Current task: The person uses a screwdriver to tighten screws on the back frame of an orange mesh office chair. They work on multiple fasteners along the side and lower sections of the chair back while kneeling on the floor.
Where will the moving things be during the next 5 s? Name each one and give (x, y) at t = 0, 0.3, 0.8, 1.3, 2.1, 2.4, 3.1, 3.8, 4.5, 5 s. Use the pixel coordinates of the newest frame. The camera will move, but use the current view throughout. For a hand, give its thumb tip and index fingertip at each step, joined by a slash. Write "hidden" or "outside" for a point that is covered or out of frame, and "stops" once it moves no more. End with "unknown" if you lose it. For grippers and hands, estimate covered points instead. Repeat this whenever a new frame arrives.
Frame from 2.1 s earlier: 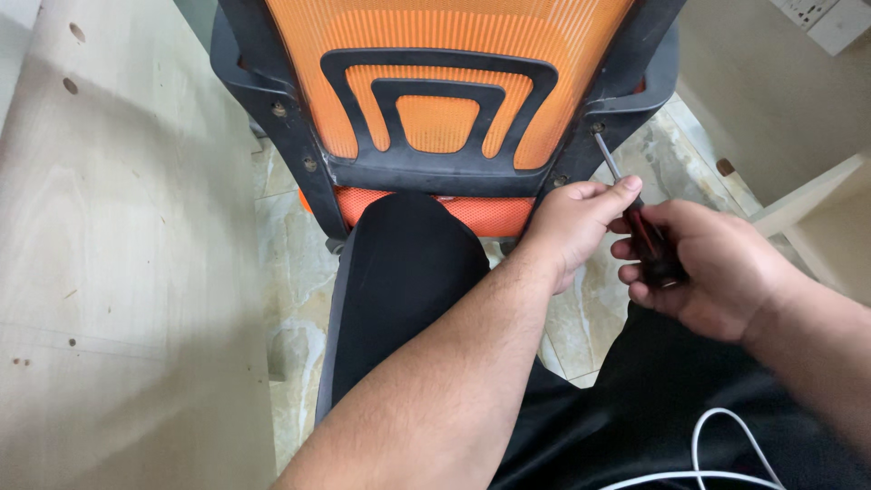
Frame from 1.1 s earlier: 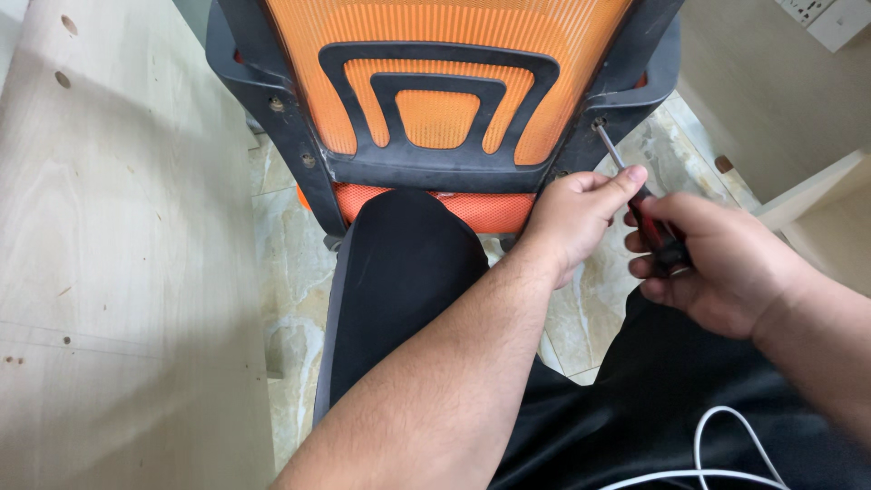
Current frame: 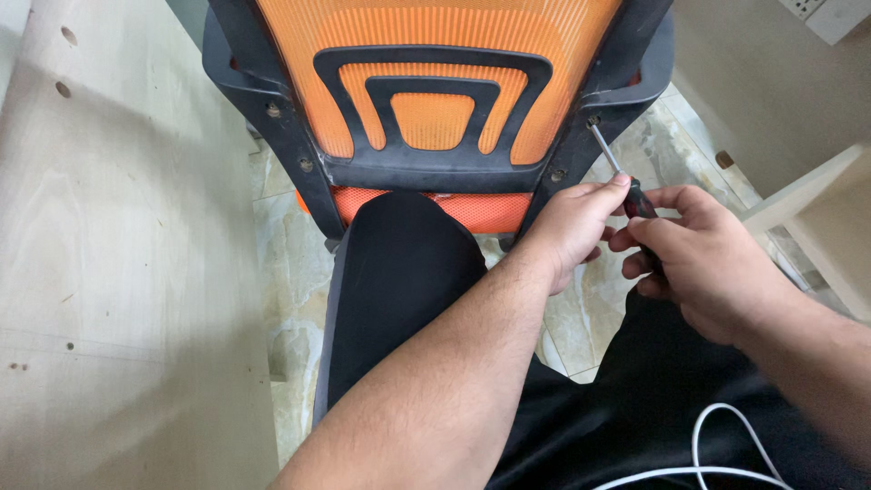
left hand: (623, 180)/(636, 209) (624, 202)/(636, 201) (611, 190)/(618, 199) (616, 191)/(622, 184) (637, 182)/(632, 204) (635, 192)/(637, 215) (635, 198)/(627, 216) (630, 190)/(630, 212) (621, 194)/(626, 220) (631, 201)/(634, 222)
right hand: (635, 225)/(633, 211) (647, 205)/(628, 210) (643, 209)/(622, 206) (656, 209)/(635, 213) (623, 224)/(621, 242) (642, 212)/(621, 234) (643, 222)/(626, 235) (638, 218)/(614, 237) (642, 220)/(619, 234) (634, 216)/(604, 235)

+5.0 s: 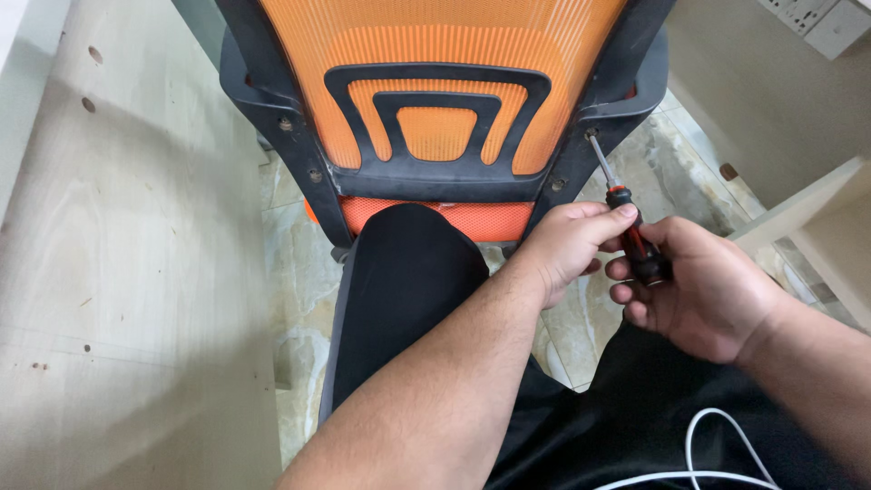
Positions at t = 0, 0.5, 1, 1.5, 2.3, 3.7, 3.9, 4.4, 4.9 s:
red and black screwdriver: (626, 214) (624, 212) (624, 213) (627, 215) (616, 218) (628, 208) (632, 206) (639, 201) (646, 199)
left hand: (634, 209)/(638, 230) (637, 204)/(636, 224) (640, 207)/(631, 228) (636, 209)/(627, 229) (625, 210)/(625, 229) (636, 202)/(633, 220) (627, 197)/(635, 217) (617, 187)/(635, 202) (633, 199)/(640, 205)
right hand: (636, 223)/(607, 242) (645, 238)/(631, 252) (631, 245)/(622, 254) (634, 236)/(620, 248) (631, 243)/(618, 262) (631, 243)/(629, 250) (660, 228)/(633, 243) (664, 221)/(631, 234) (671, 221)/(638, 233)

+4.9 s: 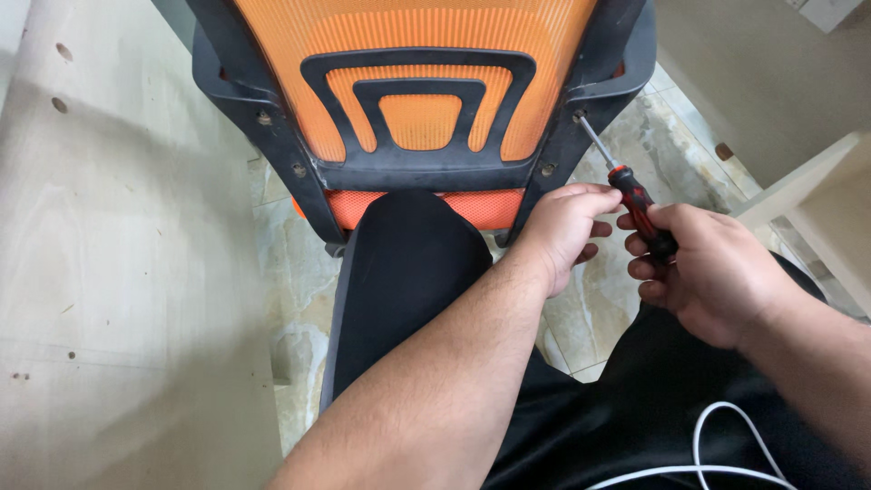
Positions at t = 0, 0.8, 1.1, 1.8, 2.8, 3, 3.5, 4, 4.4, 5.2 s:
left hand: (617, 191)/(625, 196) (624, 185)/(624, 203) (622, 195)/(626, 205) (616, 193)/(624, 200) (620, 179)/(626, 207) (628, 180)/(632, 211) (637, 183)/(632, 208) (636, 184)/(629, 211) (638, 186)/(633, 208) (628, 182)/(636, 204)
right hand: (656, 212)/(624, 225) (630, 218)/(629, 229) (625, 220)/(643, 180) (625, 226)/(659, 201) (634, 207)/(619, 225) (644, 216)/(625, 237) (630, 225)/(628, 245) (620, 230)/(631, 234) (641, 220)/(629, 235) (640, 197)/(605, 218)

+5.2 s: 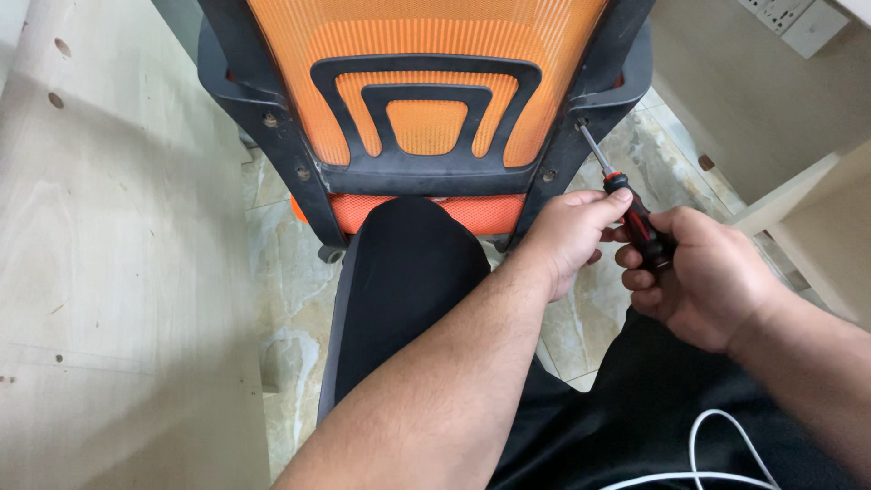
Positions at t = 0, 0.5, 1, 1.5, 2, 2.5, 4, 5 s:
red and black screwdriver: (625, 199) (621, 198) (636, 187) (646, 189) (634, 194) (649, 180) (642, 187) (634, 192)
left hand: (629, 189)/(634, 212) (630, 183)/(634, 213) (590, 180)/(555, 176) (577, 176)/(550, 178) (579, 165)/(572, 184) (583, 170)/(571, 199) (577, 162)/(570, 196) (580, 154)/(570, 197)
right hand: (640, 204)/(606, 224) (637, 208)/(609, 227) (642, 225)/(671, 211) (652, 226)/(684, 221) (663, 210)/(628, 220) (660, 221)/(673, 183) (653, 221)/(651, 168) (631, 219)/(646, 168)

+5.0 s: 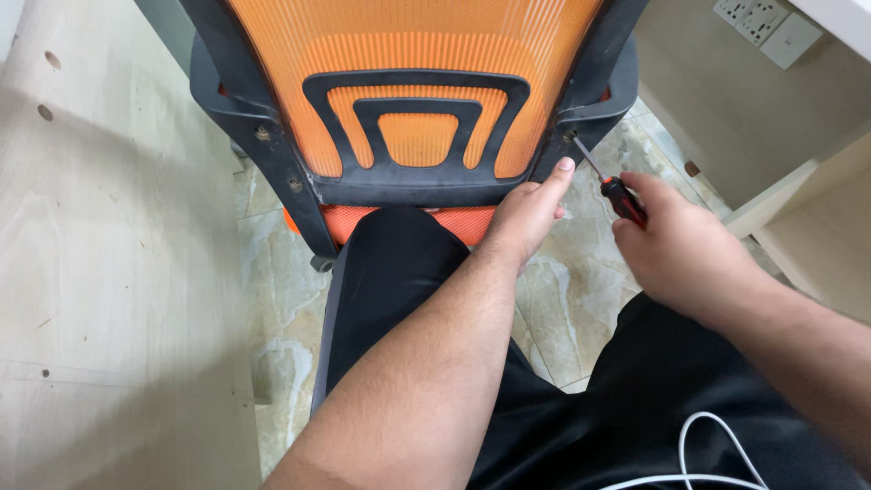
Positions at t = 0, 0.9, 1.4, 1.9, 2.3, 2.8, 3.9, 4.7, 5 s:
left hand: (568, 161)/(560, 203) (609, 181)/(622, 202) (613, 180)/(619, 207) (621, 180)/(622, 207) (564, 192)/(521, 204) (568, 176)/(511, 196) (539, 177)/(513, 200) (541, 198)/(521, 195) (534, 205)/(531, 204)
right hand: (619, 224)/(631, 175) (635, 196)/(618, 208) (624, 212)/(619, 223) (628, 206)/(609, 220) (621, 216)/(642, 202) (628, 207)/(613, 218) (634, 195)/(596, 205) (634, 193)/(605, 205) (632, 202)/(608, 212)

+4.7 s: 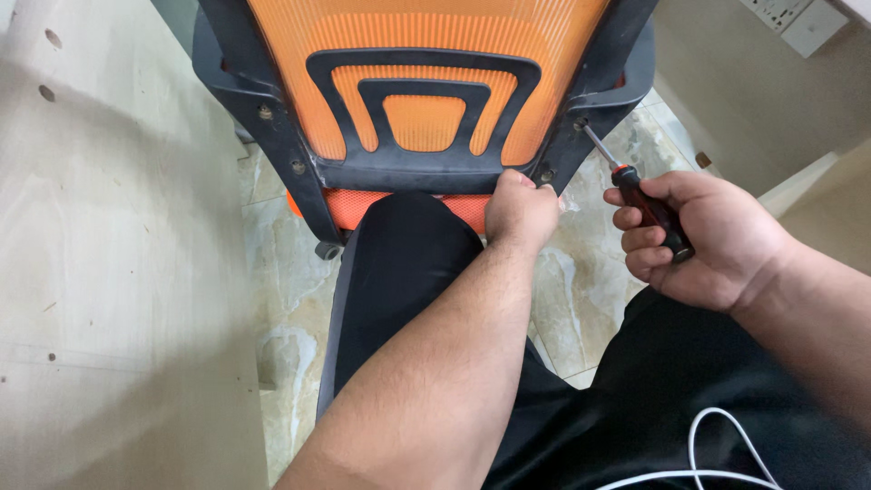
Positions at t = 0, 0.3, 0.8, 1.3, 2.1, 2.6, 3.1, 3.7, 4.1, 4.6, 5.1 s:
red and black screwdriver: (633, 189) (633, 197) (641, 191) (636, 194) (632, 198) (635, 200) (629, 201) (620, 206) (622, 205) (634, 189) (643, 185)
left hand: (549, 191)/(529, 188) (542, 199)/(539, 197) (554, 181)/(537, 195) (555, 175)/(534, 195) (565, 184)/(520, 184) (625, 167)/(633, 188) (626, 170)/(622, 193) (634, 180)/(624, 209) (628, 168)/(630, 198) (578, 190)/(556, 197) (570, 172)/(508, 187)
right hand: (645, 187)/(614, 198) (643, 196)/(618, 206) (641, 207)/(637, 205) (631, 217)/(635, 208) (650, 199)/(638, 205) (638, 208)/(629, 218) (629, 217)/(619, 222) (622, 224)/(614, 230) (635, 208)/(611, 223) (643, 188)/(621, 197) (652, 203)/(658, 172)

